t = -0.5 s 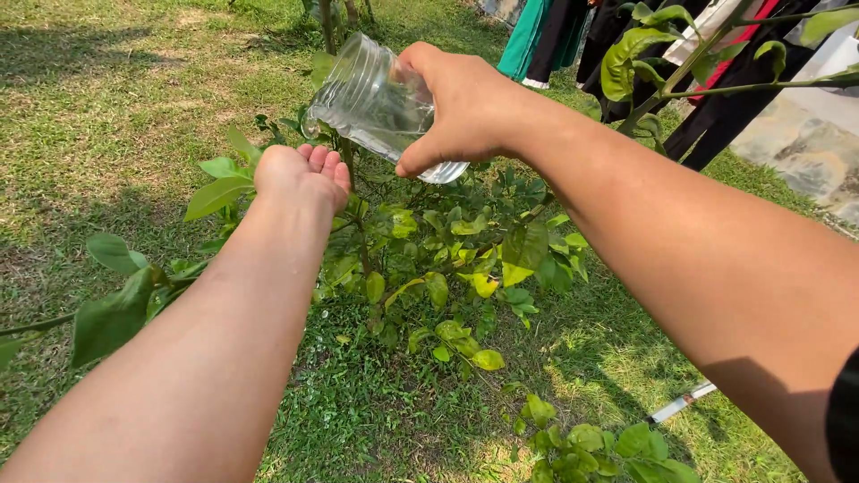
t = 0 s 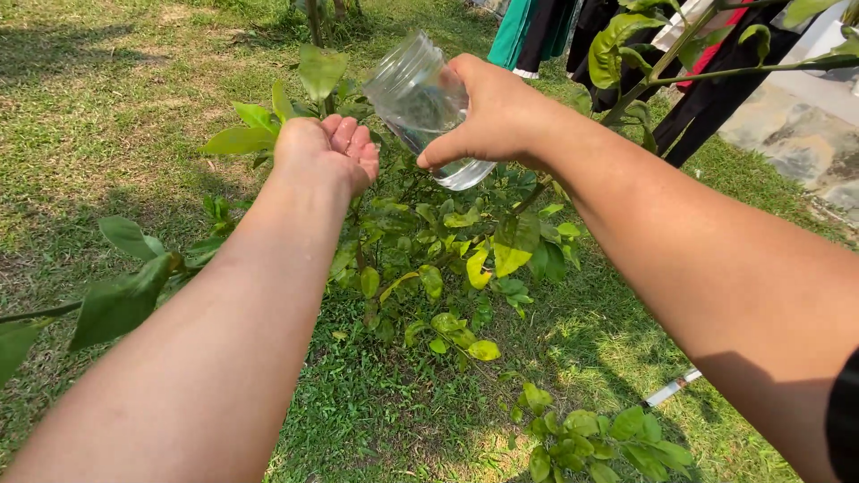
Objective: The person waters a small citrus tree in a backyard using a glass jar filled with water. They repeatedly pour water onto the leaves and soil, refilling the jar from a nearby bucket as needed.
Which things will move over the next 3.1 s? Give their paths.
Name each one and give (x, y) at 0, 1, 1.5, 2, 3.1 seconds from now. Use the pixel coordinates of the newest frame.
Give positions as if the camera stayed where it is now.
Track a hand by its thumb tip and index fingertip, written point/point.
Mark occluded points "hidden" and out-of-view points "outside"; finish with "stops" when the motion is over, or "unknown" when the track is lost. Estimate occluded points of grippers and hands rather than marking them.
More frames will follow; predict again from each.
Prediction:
clear glass jar: (429, 114) (434, 240) (457, 224) (468, 235) (503, 263)
left hand: (320, 136)/(340, 119) (356, 247)/(370, 246) (231, 266)/(243, 245) (357, 249)/(377, 248) (348, 237)/(362, 217)
right hand: (422, 167)/(437, 89) (444, 292)/(445, 210) (458, 270)/(467, 209) (467, 285)/(476, 219) (503, 309)/(504, 247)

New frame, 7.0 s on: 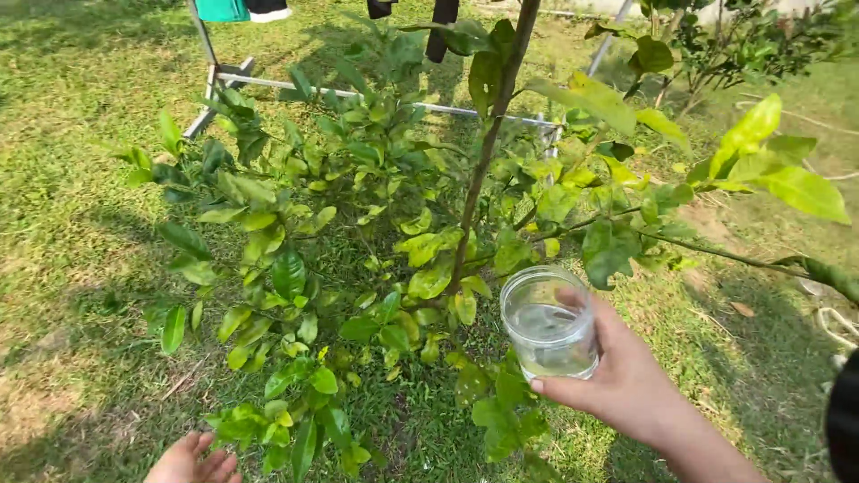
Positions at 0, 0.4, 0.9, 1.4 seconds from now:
clear glass jar: (550, 326) (420, 295) (388, 197) (411, 251)
left hand: (190, 436)/(211, 440) (271, 285)/(291, 285) (361, 225)/(376, 224) (299, 282)/(312, 278)
right hand: (535, 385)/(553, 297) (415, 359)/(433, 269) (389, 254)/(413, 178) (413, 302)/(430, 229)

